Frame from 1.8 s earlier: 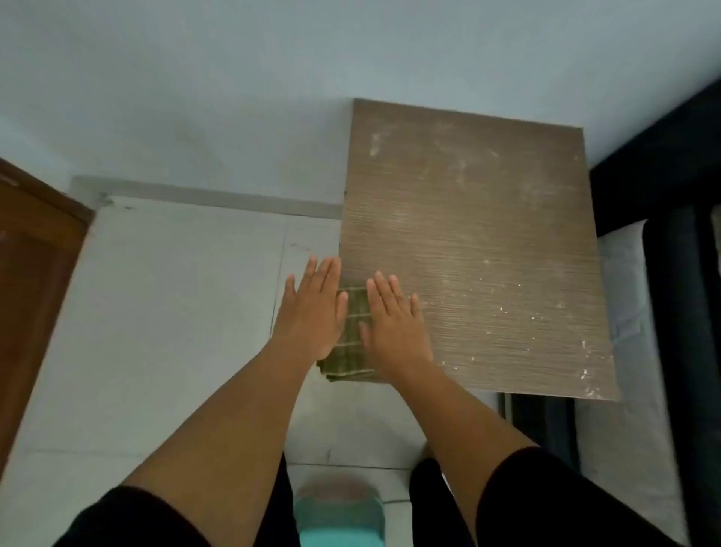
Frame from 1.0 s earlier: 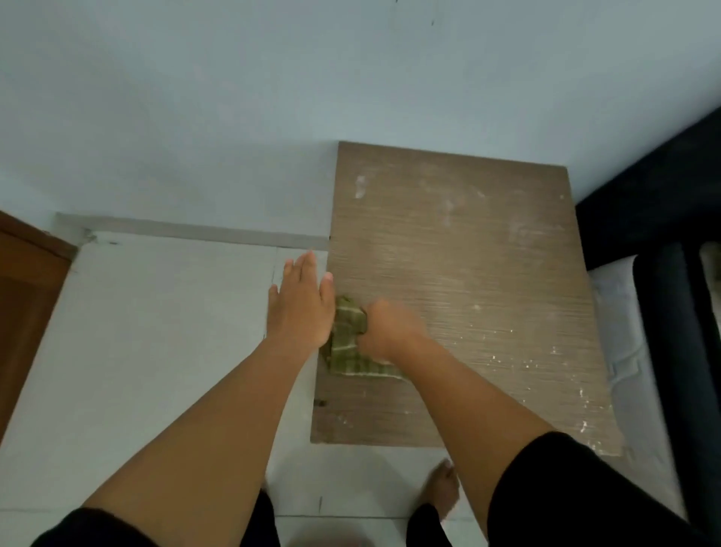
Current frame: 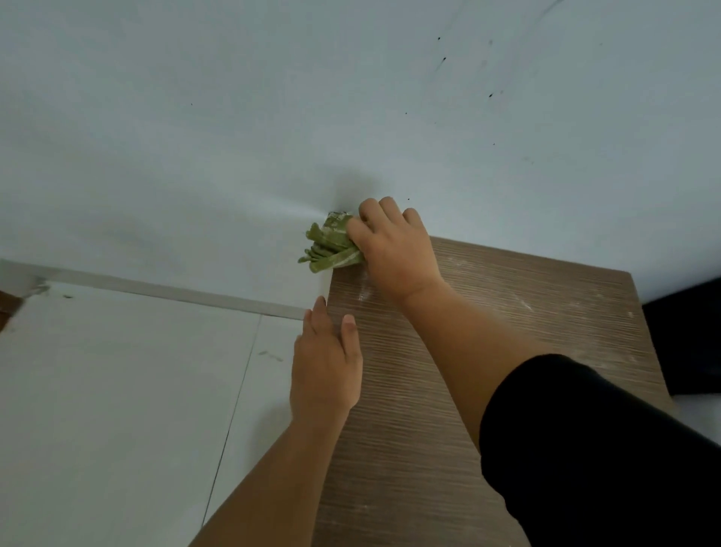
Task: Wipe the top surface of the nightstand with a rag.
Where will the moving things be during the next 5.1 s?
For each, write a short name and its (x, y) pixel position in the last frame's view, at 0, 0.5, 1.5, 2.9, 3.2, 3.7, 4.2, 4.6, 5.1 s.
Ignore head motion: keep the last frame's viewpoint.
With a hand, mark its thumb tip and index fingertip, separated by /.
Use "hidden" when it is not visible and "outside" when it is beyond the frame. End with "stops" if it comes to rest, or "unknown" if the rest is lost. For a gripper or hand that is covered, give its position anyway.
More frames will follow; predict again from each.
green checked rag: (340, 242) (350, 246) (335, 284) outside outside (406, 390) (411, 230) (402, 236) (402, 271)
left hand: (348, 315)/(320, 296) (348, 314)/(322, 293) (284, 317)/(322, 314) outside/(299, 530) outside/(318, 544) (324, 348)/(343, 344) (377, 327)/(366, 286) (373, 324)/(366, 287) (358, 326)/(360, 283)
right hand: (373, 251)/(362, 238) (365, 264)/(348, 227) (352, 299)/(342, 308) outside outside (447, 414)/(418, 406) (444, 255)/(418, 219) (422, 257)/(407, 232) (416, 291)/(408, 285)

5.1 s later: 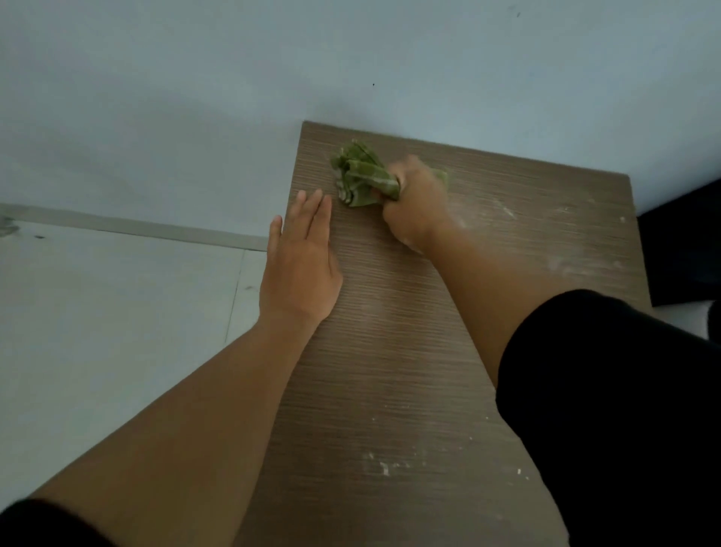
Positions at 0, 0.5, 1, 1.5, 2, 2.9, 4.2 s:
green checked rag: (371, 178) (367, 335) outside outside (460, 380) (442, 151) (439, 436)
left hand: (321, 238)/(322, 192) (310, 326)/(321, 269) (325, 440)/(316, 379) (338, 457)/(323, 392) (391, 351)/(387, 294) (415, 244)/(406, 202) (402, 348)/(400, 301)
right hand: (387, 200)/(378, 194) (379, 357)/(365, 324) outside outside (498, 415)/(470, 372) (463, 169)/(449, 144) (450, 460)/(433, 423)

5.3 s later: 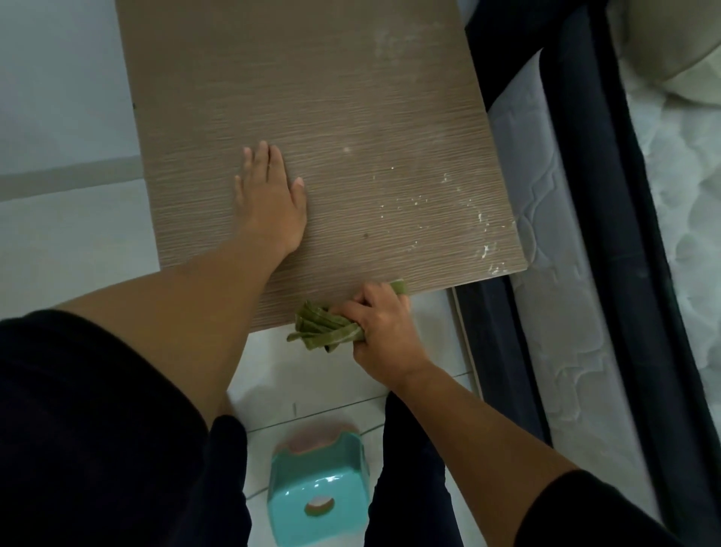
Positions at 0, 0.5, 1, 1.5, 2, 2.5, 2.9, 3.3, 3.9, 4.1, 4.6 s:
green checked rag: (333, 326) (359, 83) outside outside outside (346, 71) (367, 191) (380, 275) (391, 250) (400, 136) outside
left hand: (295, 176)/(267, 143) (317, 106)/(299, 73) (323, 31)/(305, 3) (319, 33)/(305, 2) (315, 34)/(304, 1) (308, 36)/outside (328, 98)/(322, 73) (352, 145)/(344, 115) (366, 129)/(359, 102) (377, 103)/(363, 84) (376, 36)/(355, 5)
right hand: (355, 330)/(332, 313) (384, 100)/(361, 80) outside outside outside (363, 84)/(348, 68) (380, 207)/(365, 185) (391, 284)/(377, 258) (407, 255)/(389, 239) (419, 150)/(408, 133) outside

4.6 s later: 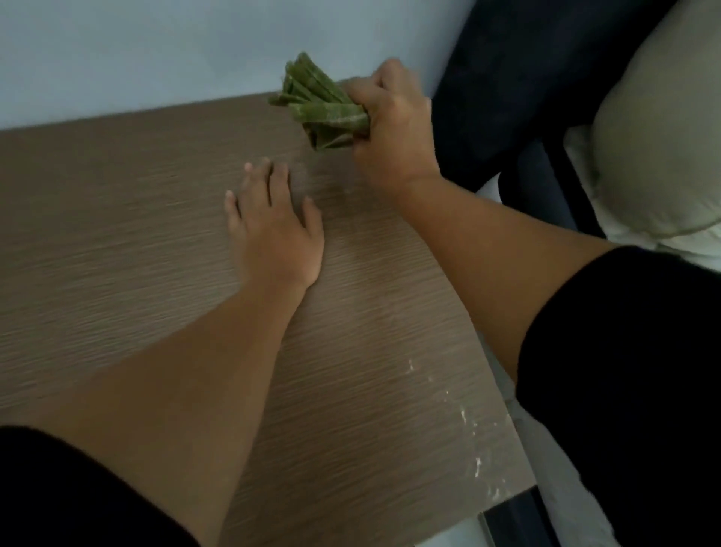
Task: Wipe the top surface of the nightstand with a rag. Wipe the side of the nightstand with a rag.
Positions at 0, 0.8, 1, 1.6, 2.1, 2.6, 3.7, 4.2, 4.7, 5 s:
green checked rag: (324, 106) (323, 80) (326, 84) (356, 189) (373, 292) (408, 389) (448, 443) (427, 479) (517, 460) (564, 379)
left hand: (305, 198)/(277, 163) (306, 196)/(278, 163) (305, 196)/(276, 162) (301, 192)/(281, 167) (315, 251)/(308, 220) (340, 305)/(331, 269) (380, 379)/(368, 331) (391, 389)/(381, 339) (409, 420)/(401, 370) (457, 369)/(445, 320)
right hand: (343, 115)/(332, 99) (340, 89)/(327, 88) (337, 101)/(334, 101) (373, 201)/(365, 192) (385, 304)/(381, 294) (419, 397)/(410, 383) (482, 475)/(460, 432) (456, 518)/(435, 488) (508, 479)/(503, 489) (554, 385)/(560, 412)

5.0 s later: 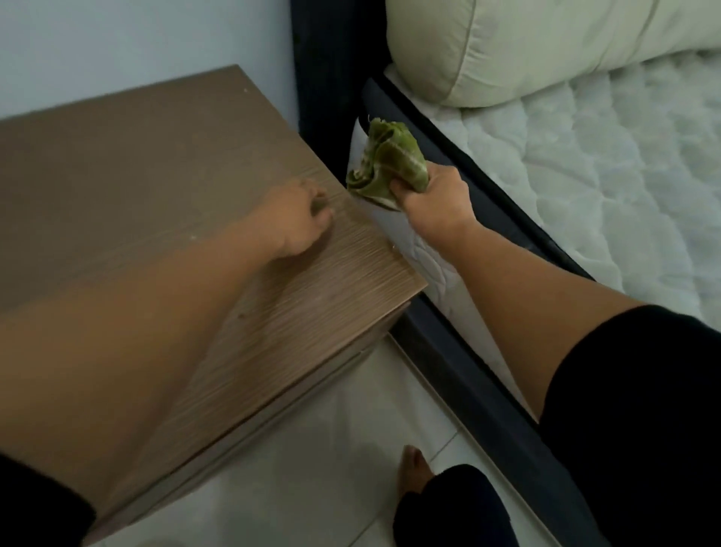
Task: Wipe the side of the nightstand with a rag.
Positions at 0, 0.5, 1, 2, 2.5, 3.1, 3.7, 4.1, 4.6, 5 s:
green checked rag: (389, 165) (430, 181) (450, 253) (400, 314) (322, 364) (169, 465) outside outside outside outside
wooden nightstand drawer: (265, 426) (265, 426) (265, 426) (265, 426) (265, 426) (265, 426) (265, 426) (265, 426) (276, 437) (282, 456)
left hand: (335, 207)/(324, 188) (387, 241)/(368, 197) (401, 268)/(381, 223) (337, 324)/(343, 291) (237, 387)/(249, 358) (47, 515)/(61, 467) outside outside/(35, 536) outside outside
right hand: (393, 181)/(393, 185) (429, 189)/(426, 191) (444, 262)/(443, 251) (386, 328)/(388, 310) (313, 385)/(315, 355) (184, 485)/(176, 460) outside outside outside outside

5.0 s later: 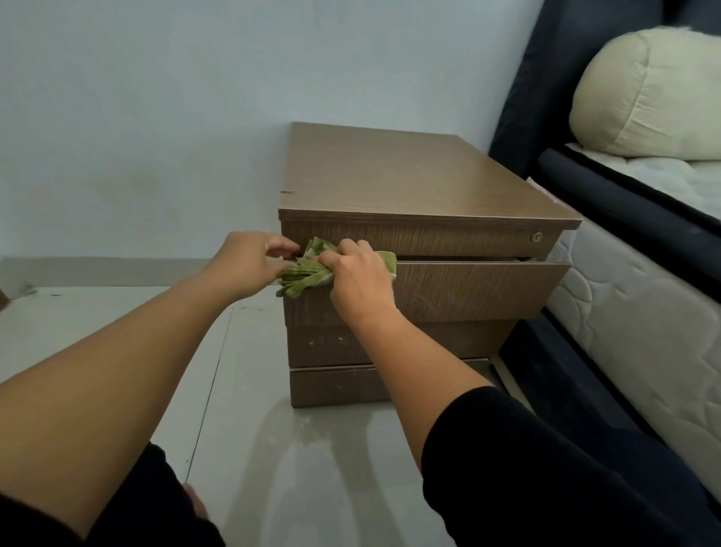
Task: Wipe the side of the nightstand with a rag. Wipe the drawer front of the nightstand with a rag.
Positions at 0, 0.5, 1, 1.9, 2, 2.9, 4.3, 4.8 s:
green checked rag: (315, 270) (423, 265) (576, 271) (546, 267) (540, 265) (455, 262) (263, 330) (293, 284)
wooden nightstand drawer: (426, 292) (415, 296) (422, 296) (413, 288) stops
left hand: (296, 258)/(300, 244) (396, 256)/(396, 249) (457, 262)/(470, 250) (453, 257)/(470, 252) (453, 256)/(469, 251) (379, 251)/(397, 243) (219, 273)/(246, 256) (237, 287)/(256, 265)
right hand: (339, 267)/(321, 251) (449, 271)/(432, 243) (581, 298)/(575, 280) (529, 284)/(546, 278) (529, 279)/(539, 275) (442, 273)/(454, 272) (272, 331)/(270, 330) (289, 315)/(294, 317)

